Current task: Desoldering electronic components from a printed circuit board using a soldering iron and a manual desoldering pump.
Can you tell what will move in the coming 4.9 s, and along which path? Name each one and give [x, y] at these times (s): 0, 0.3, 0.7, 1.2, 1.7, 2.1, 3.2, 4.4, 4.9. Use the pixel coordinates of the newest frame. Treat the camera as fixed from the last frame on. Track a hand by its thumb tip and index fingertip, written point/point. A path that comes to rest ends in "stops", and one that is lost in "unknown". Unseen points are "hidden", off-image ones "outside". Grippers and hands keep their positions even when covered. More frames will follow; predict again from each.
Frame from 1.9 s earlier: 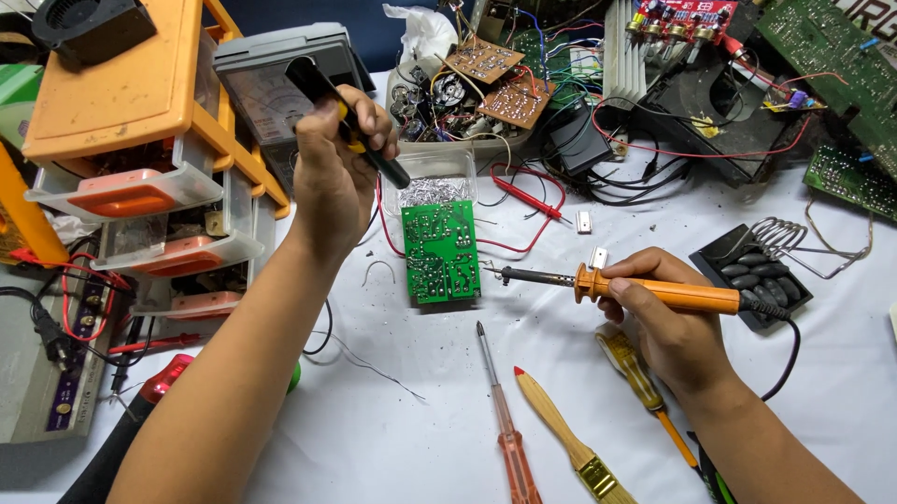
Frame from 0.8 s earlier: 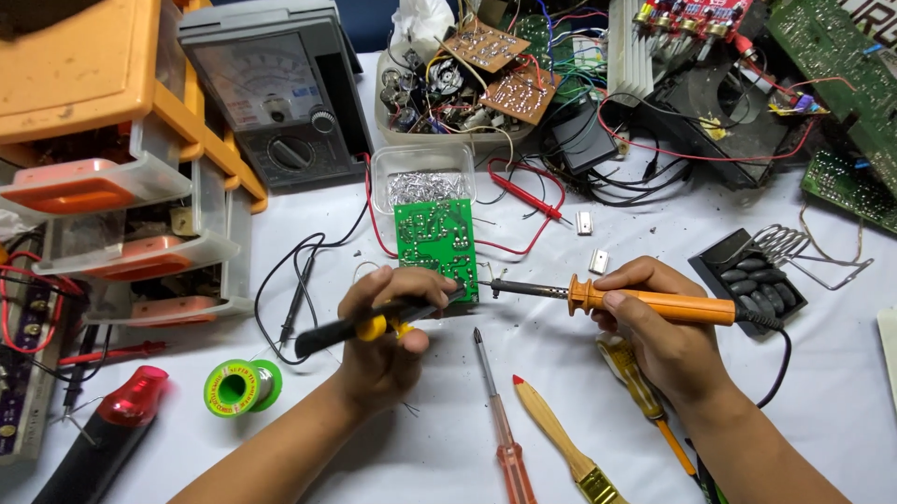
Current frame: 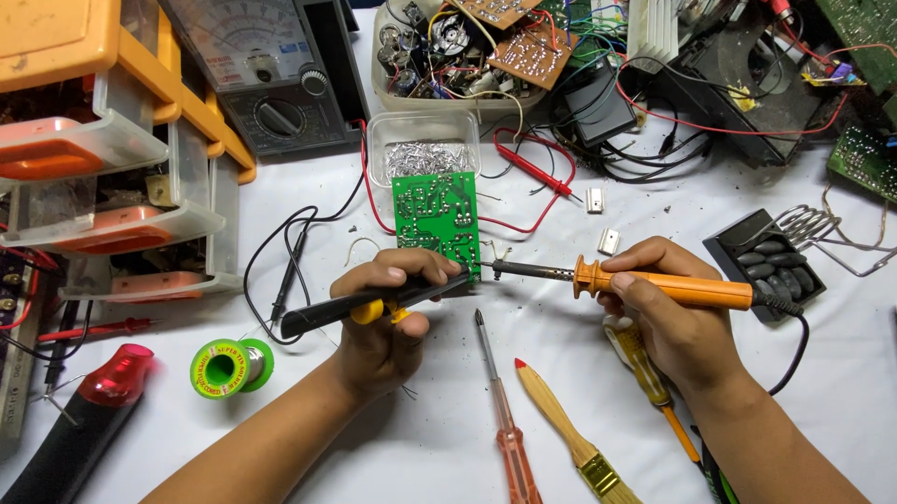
left hand: [410, 325]/[395, 285] [407, 323]/[393, 283] [400, 320]/[386, 279] [397, 316]/[385, 275] [395, 312]/[387, 268] [397, 311]/[389, 270] [409, 315]/[399, 274] [408, 314]/[396, 280] [414, 317]/[401, 282]

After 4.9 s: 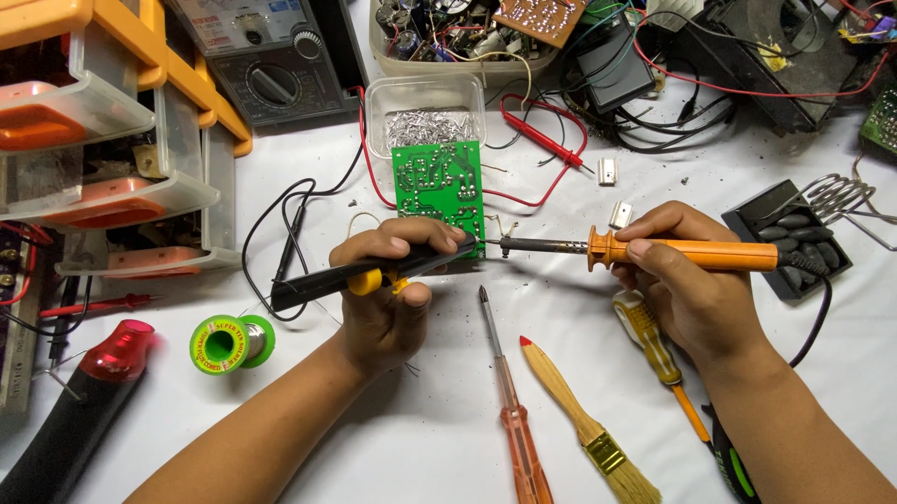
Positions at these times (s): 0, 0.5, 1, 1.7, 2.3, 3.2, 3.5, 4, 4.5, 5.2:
orange soldering iron: [635, 252] [635, 252] [654, 245] [664, 239] [663, 245] [736, 224] [709, 206] [515, 190] [605, 193] [816, 222]
black and yellow desoldering pump: [373, 270] [383, 278] [378, 271] [308, 65] outside [147, 49] [205, 111] [202, 157] [146, 186] [421, 294]
left hand: [412, 292]/[399, 256] [421, 298]/[407, 261] [410, 288]/[400, 258] [242, 37]/[335, 57] outside outside/[123, 11] [35, 54]/[162, 81] [100, 125]/[156, 148] [1, 131]/[160, 165] [415, 295]/[424, 301]
right hand: [636, 244]/[628, 242] [635, 244]/[626, 243] [658, 237]/[647, 232] [668, 231]/[661, 232] [665, 236]/[653, 237] [751, 213]/[726, 201] [631, 221]/[652, 201] [444, 243]/[473, 202] [557, 204]/[562, 197] [792, 228]/[815, 212]

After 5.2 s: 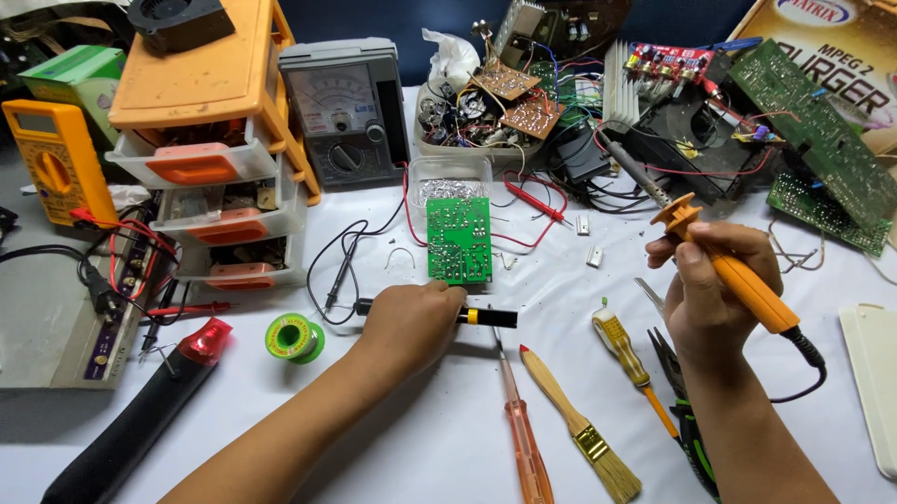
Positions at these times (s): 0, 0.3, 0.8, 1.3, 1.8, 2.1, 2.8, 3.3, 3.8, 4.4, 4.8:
orange soldering iron: [701, 241] [748, 240] [746, 221] [605, 190] [637, 137] [576, 179] [603, 237] [611, 246] [620, 245] [614, 248] [606, 250]
black and yellow desoldering pump: [437, 314] [439, 311] [417, 147] [340, 142] [278, 166] [301, 174] [355, 240] [394, 177] [413, 191] [385, 190] [385, 188]
small green circuit board: [458, 239] [458, 239] [458, 239] [458, 239] [458, 239] [458, 239] [458, 239] [458, 239] [456, 240] [437, 240] [437, 241]
left hand: [432, 314]/[439, 319] [436, 311]/[441, 315] [404, 161]/[439, 142] [360, 166]/[356, 144] [276, 169]/[296, 153] [296, 179]/[313, 152] [361, 262]/[371, 212] [430, 202]/[403, 182] [420, 230]/[408, 207] [401, 234]/[393, 221] [397, 214]/[380, 198]
right hand: [688, 245]/[699, 235] [728, 240]/[743, 229] [735, 228]/[757, 215] [605, 190]/[607, 177] [646, 128]/[642, 118] [588, 173]/[577, 167] [621, 226]/[601, 217] [642, 235]/[614, 232] [647, 233]/[623, 230] [635, 237]/[615, 233] [623, 239]/[604, 236]

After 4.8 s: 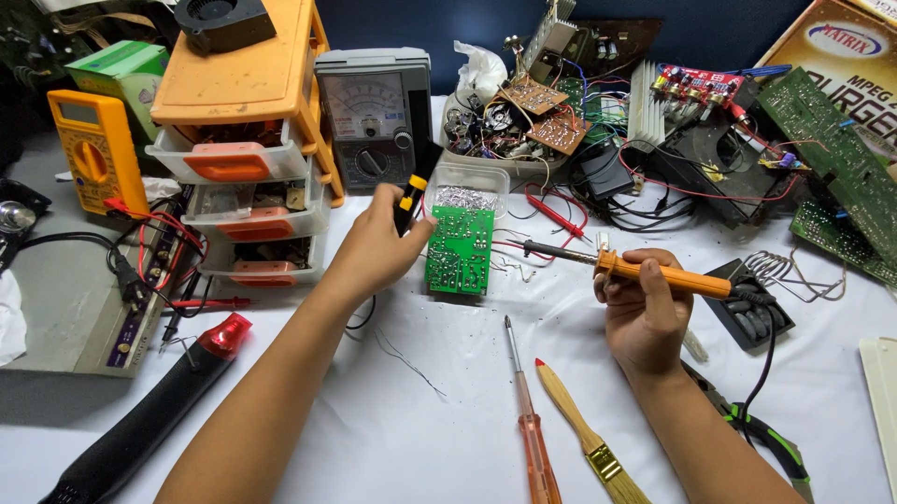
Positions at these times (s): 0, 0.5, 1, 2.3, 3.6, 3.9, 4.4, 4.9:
orange soldering iron: [631, 270] [602, 276] [615, 257] [605, 273] [611, 277] [611, 278] [602, 285] [589, 298]
black and yellow desoldering pump: [412, 196] [378, 214] [388, 220] [370, 243] [379, 246] [378, 250] [382, 251] [385, 250]
left hand: [423, 223]/[405, 205] [389, 231]/[405, 206] [396, 244]/[407, 197] [366, 261]/[393, 233] [380, 268]/[406, 229] [382, 271]/[407, 230] [387, 277]/[407, 226] [394, 274]/[418, 234]
right hand: [648, 260]/[629, 256] [618, 264]/[595, 265] [646, 245]/[614, 247] [628, 264]/[619, 266] [634, 273]/[625, 272] [632, 274]/[623, 271] [618, 282]/[606, 281] [593, 295]/[589, 294]

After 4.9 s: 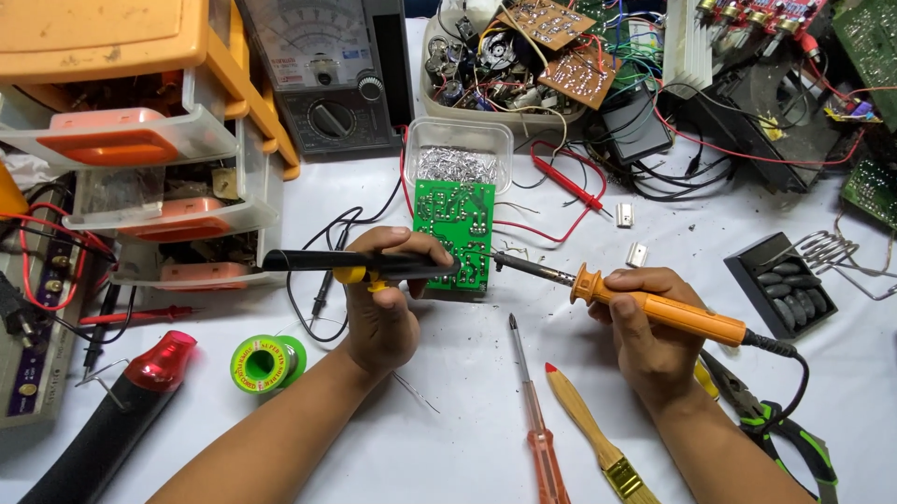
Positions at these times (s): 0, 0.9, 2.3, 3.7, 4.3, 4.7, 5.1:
black and yellow desoldering pump: [359, 263] [366, 254] [363, 256] [387, 280] stops
left hand: [374, 301]/[403, 234] [381, 286]/[410, 230] [379, 286]/[405, 242] [418, 313]/[433, 259] [417, 307]/[432, 259] [421, 307]/[432, 259] [421, 313]/[433, 264]

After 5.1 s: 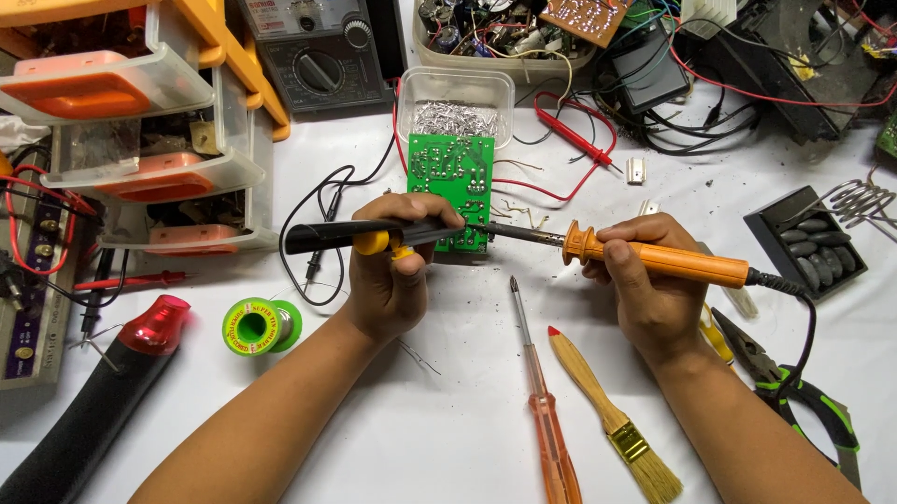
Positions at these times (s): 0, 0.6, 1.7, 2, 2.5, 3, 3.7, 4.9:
orange soldering iron: [611, 251] [611, 250] [633, 244] stops
black and yellow desoldering pump: [376, 234] [382, 237] [315, 48] outside outside outside outside outside
left hand: [408, 267]/[422, 217] [416, 267]/[429, 218] [356, 79]/[350, 24] outside outside outside outside outside
right hand: [621, 242]/[608, 240] [618, 241]/[607, 239] [641, 231]/[632, 233] stops

